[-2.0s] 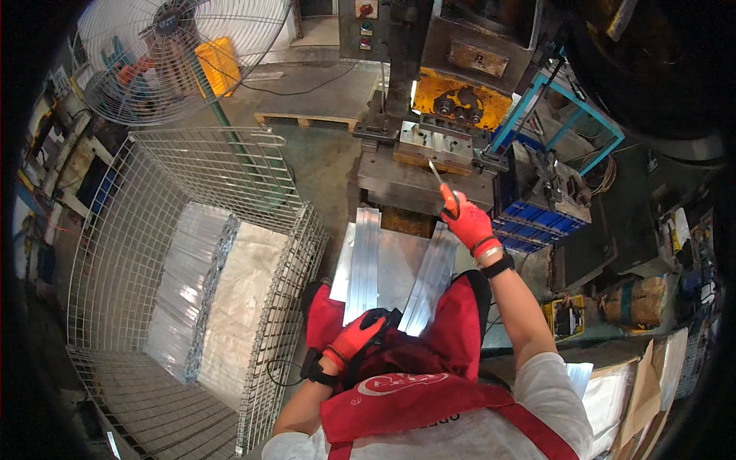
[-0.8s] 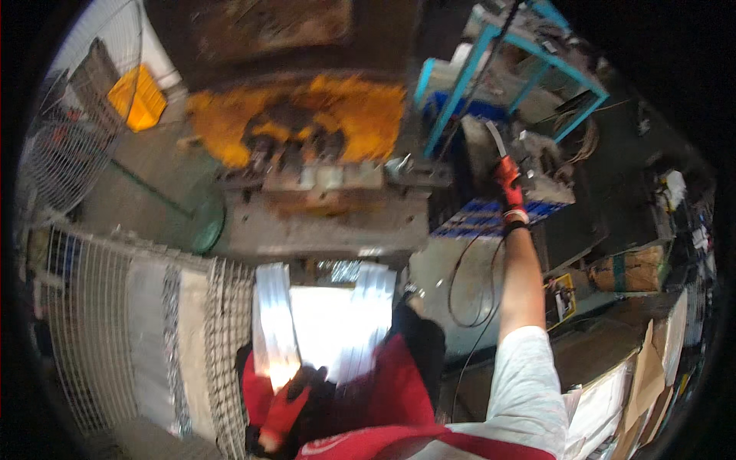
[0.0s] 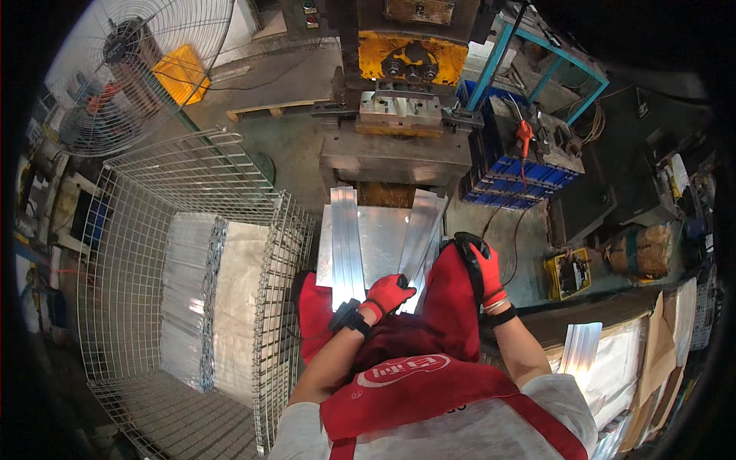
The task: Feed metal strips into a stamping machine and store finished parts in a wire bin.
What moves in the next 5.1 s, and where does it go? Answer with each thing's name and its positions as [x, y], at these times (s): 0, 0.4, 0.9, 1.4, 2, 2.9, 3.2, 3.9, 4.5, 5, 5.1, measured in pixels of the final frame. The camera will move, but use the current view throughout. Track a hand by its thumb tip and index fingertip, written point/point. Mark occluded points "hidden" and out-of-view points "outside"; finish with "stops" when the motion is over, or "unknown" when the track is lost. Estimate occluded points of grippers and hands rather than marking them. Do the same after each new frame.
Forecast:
flat silver metal strip: [417, 244] [460, 218] [429, 206] [402, 174] [397, 174] [401, 175] [401, 174] [403, 170] [400, 172] [399, 196] [414, 214]
left hand: [415, 291]/[403, 290] [450, 284]/[441, 275] [407, 265]/[415, 262] [405, 241]/[412, 234] [399, 234]/[405, 221] [402, 216]/[408, 223] [401, 216]/[408, 224] unknown
right hand: [468, 246]/[464, 238] [450, 238]/[440, 233] [448, 219]/[417, 205] [411, 184]/[397, 179] [401, 186]/[394, 187] [407, 185]/[398, 182] [404, 187]/[398, 187] [407, 180]/[404, 187] [406, 185]/[397, 183] [416, 209]/[436, 167] [418, 231]/[415, 194]

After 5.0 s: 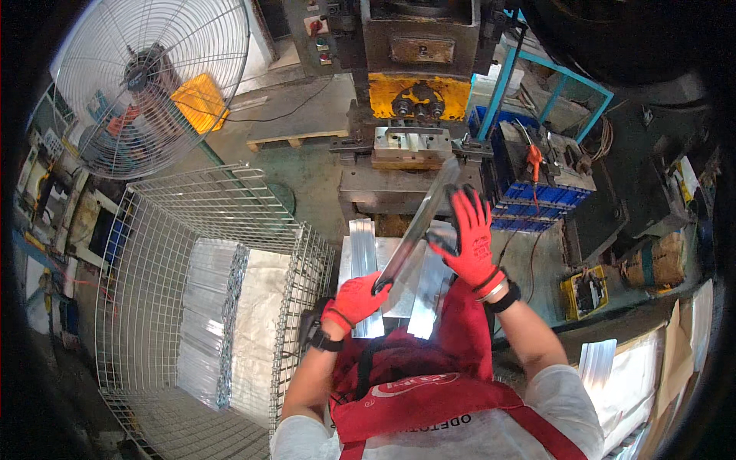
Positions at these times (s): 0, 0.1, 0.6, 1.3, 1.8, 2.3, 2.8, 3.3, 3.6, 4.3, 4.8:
flat silver metal strip: [417, 227] [433, 243] [431, 223] [420, 202] [420, 203] [421, 203] [420, 203] [418, 207] [421, 244] [378, 276] [379, 275]
left hand: [388, 289]/[382, 285] [380, 294]/[373, 287] [401, 280]/[405, 271] [417, 244]/[426, 249] [418, 243]/[426, 249] [418, 242]/[425, 247] [418, 245]/[425, 250] [418, 242]/[427, 244] [408, 296]/[429, 297] [380, 313]/[374, 318] [395, 310]/[375, 305]
right hand: [432, 240]/[450, 200] [434, 260]/[430, 225] [434, 217]/[439, 225] [425, 214]/[417, 211] [423, 205]/[415, 213] [423, 206]/[417, 211] [422, 208]/[413, 210] [426, 203]/[421, 214] [444, 239]/[424, 239] [417, 271]/[407, 266] [480, 266]/[473, 260]

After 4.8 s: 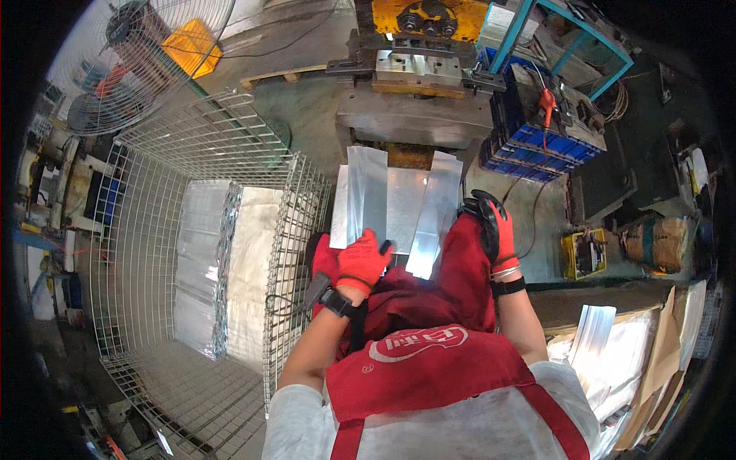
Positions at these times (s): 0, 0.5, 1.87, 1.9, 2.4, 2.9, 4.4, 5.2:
flat silver metal strip: [435, 215] [444, 216] [420, 128] [421, 126] [419, 126] [419, 129] [430, 152] [419, 132]
left hand: [392, 247]/[370, 241] [432, 252]/[422, 242] [422, 182]/[431, 182] [419, 176]/[431, 182] [419, 170]/[431, 177] [419, 172]/[429, 178] [390, 210]/[391, 194] [415, 175]/[428, 182]
right hand: [485, 203]/[476, 196] [487, 208]/[478, 199] [426, 139]/[415, 135] [426, 139]/[415, 137] [425, 137]/[416, 139] [428, 136]/[417, 133] [436, 139]/[442, 146] [422, 131]/[420, 141]

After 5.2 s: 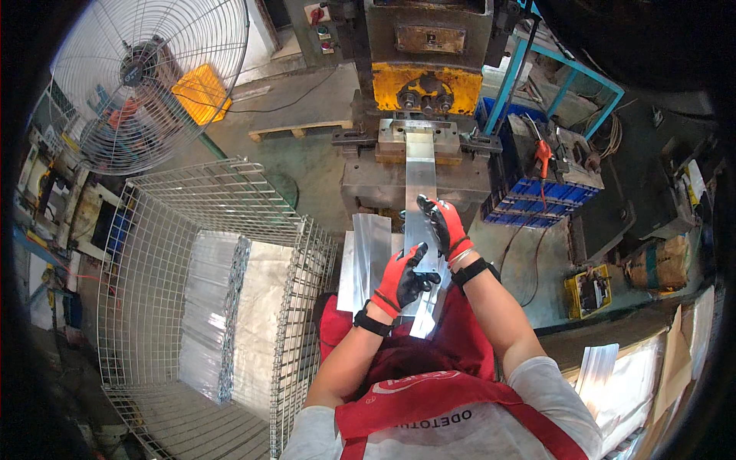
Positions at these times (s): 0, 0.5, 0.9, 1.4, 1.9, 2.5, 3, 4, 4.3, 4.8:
flat silver metal strip: [421, 202] [421, 202] [421, 203] [423, 240] [407, 284] [385, 278] [389, 248] stops
flat silver metal strip: hidden hidden hidden hidden [430, 289] [430, 289] [445, 282] [444, 248] [422, 212] [419, 196]
left hand: [417, 245]/[430, 251] [419, 245]/[429, 251] [420, 245]/[429, 250] [402, 298]/[420, 299] [385, 322]/[391, 318] [381, 308]/[367, 310] [431, 327]/[425, 295] [422, 297]/[431, 283] [411, 252]/[431, 257] [415, 242]/[421, 251]
right hand: [424, 200]/[422, 210] [424, 199]/[422, 208] [424, 199]/[421, 208] [444, 242]/[421, 239] [424, 274]/[413, 275] [471, 265]/[461, 262] [489, 269]/[478, 262] [437, 234]/[431, 237] [420, 204]/[416, 211] [425, 197]/[416, 198]

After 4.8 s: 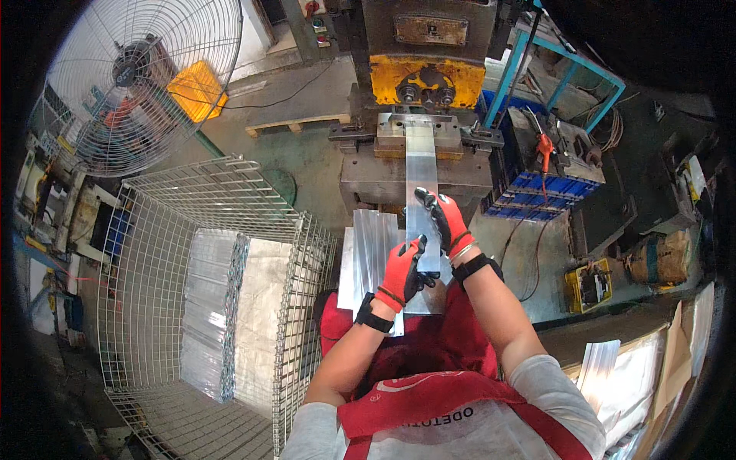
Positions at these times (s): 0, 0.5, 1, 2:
flat silver metal strip: [422, 195] [423, 199] [422, 203] [403, 300]
left hand: [417, 240]/[422, 249] [416, 238]/[422, 245] [420, 238]/[426, 246] [373, 285]/[367, 246]
right hand: [426, 193]/[417, 194] [424, 192]/[418, 194] [427, 196]/[419, 193] [445, 281]/[439, 262]

